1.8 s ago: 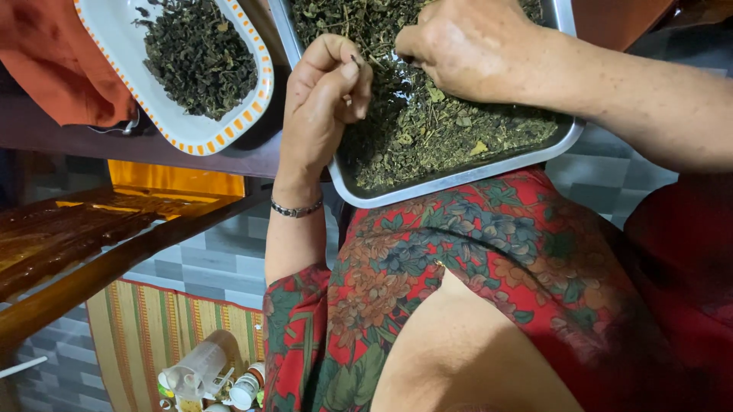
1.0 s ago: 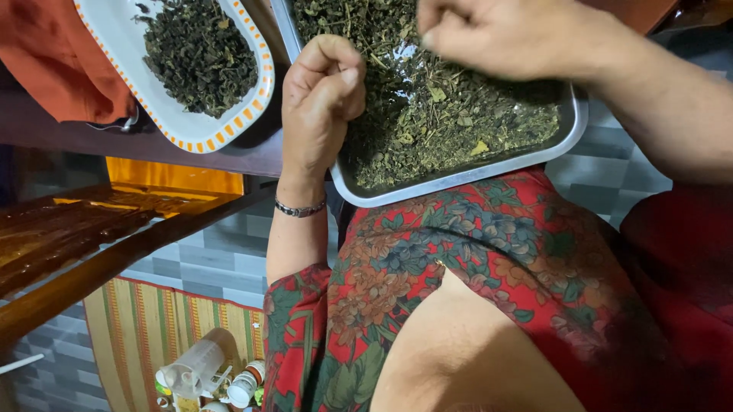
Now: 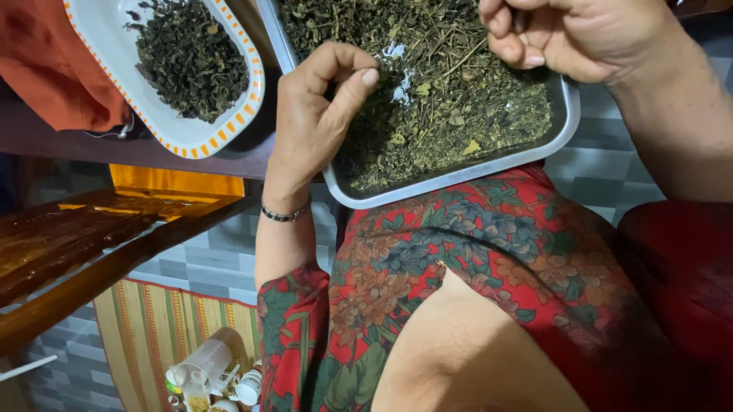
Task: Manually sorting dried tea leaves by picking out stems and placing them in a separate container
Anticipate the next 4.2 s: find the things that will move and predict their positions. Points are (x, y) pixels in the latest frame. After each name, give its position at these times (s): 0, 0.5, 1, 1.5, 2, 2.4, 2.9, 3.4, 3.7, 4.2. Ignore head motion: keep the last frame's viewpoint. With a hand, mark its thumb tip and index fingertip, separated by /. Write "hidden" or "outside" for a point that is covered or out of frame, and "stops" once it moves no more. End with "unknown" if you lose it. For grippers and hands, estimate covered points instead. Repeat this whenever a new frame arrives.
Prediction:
small bunch of dried tea leaves: hidden hidden (331, 88) hidden hidden hidden hidden hidden hidden (316, 121)
small bunch of dried tea leaves and stems: (515, 22) hidden hidden hidden hidden hidden (433, 75) hidden hidden hidden
left hand: (374, 73)/(373, 74) (372, 78)/(380, 74) (324, 72)/(326, 72) (269, 86)/(271, 79) (265, 83)/(265, 76) (266, 82)/(269, 76) (374, 145)/(369, 137) (371, 140)/(361, 139) (370, 135)/(364, 133) (308, 106)/(312, 104)
right hand: (510, 4)/(492, 16) (435, 74)/(433, 75) (393, 105)/(400, 103) (403, 115)/(417, 110) (365, 161)/(369, 137) (359, 113)/(367, 110) (409, 46)/(419, 64) (406, 122)/(400, 116) (412, 124)/(423, 111) (410, 115)/(417, 108)

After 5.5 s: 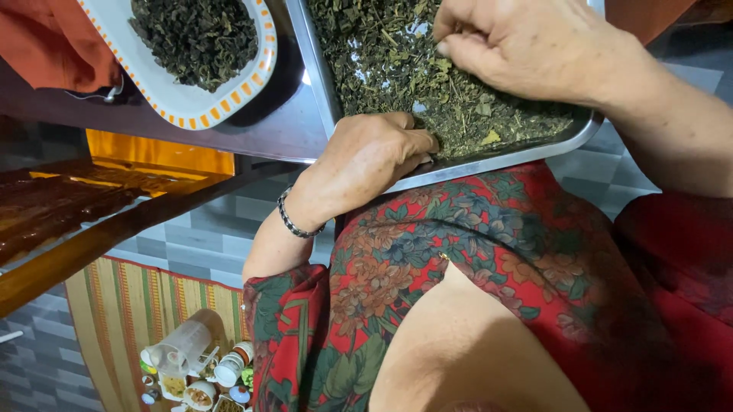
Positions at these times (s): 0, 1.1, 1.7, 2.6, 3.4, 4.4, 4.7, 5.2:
left hand: (423, 148)/(423, 155) (335, 91)/(335, 84) (364, 97)/(350, 87) (401, 113)/(418, 70) (400, 111)/(401, 100) outside (445, 41)/(424, 5) (421, 38)/(415, 30)
right hand: (452, 45)/(450, 45) (456, 71)/(463, 68) (440, 105)/(449, 104) (400, 14)/(403, 31) (418, 13)/(426, 8) outside outside outside

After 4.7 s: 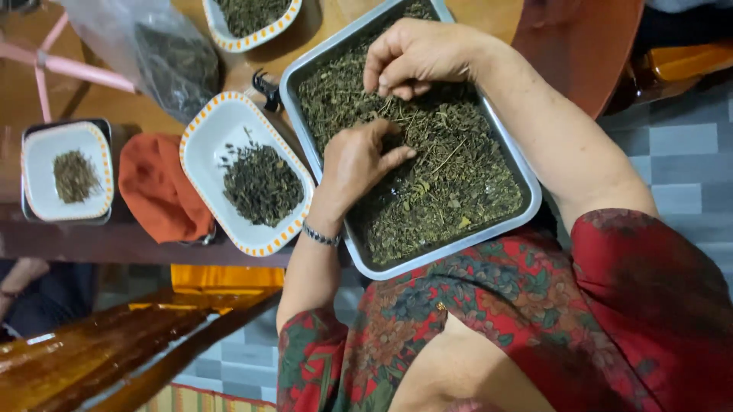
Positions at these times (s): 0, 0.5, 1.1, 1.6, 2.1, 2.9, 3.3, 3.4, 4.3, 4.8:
left hand: (412, 150)/(395, 132) (396, 151)/(392, 147) (366, 135)/(370, 128) (369, 126)/(368, 124) (404, 137)/(402, 134) (423, 134)/(419, 128) (421, 139)/(413, 137) (422, 139)/(416, 134) (386, 126)/(389, 122) (381, 136)/(387, 123)
right hand: (385, 90)/(371, 91) (382, 125)/(381, 131) (405, 142)/(413, 136) (392, 89)/(401, 92) (389, 75)/(397, 74) (388, 90)/(392, 86) (387, 89)/(393, 86) (388, 89)/(393, 86) (425, 116)/(422, 118) (430, 121)/(422, 122)

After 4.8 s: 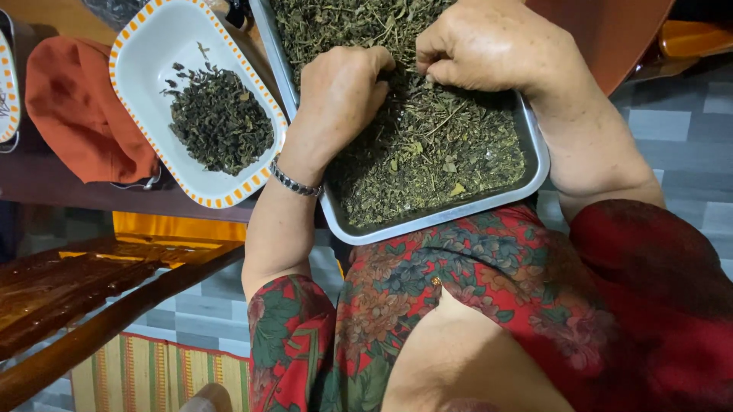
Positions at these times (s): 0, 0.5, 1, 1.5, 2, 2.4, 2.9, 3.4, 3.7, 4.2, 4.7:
left hand: (376, 84)/(384, 68) (372, 78)/(385, 68) (378, 79)/(383, 67) (389, 76)/(389, 62) (390, 49)/(405, 20) (410, 45)/(408, 30) (396, 26)/(383, 40) (358, 23)/(359, 33) (340, 21)/(359, 18) (421, 87)/(428, 82) (435, 84)/(427, 82)
right hand: (437, 71)/(426, 71) (413, 91)/(409, 79) (408, 65)/(419, 63) (409, 42)/(414, 44) (414, 35)/(438, 40) (412, 38)/(413, 52) (460, 71)/(452, 68) (439, 65)/(435, 61) (437, 67)/(445, 66) (456, 43)/(472, 53) (459, 46)/(483, 51)

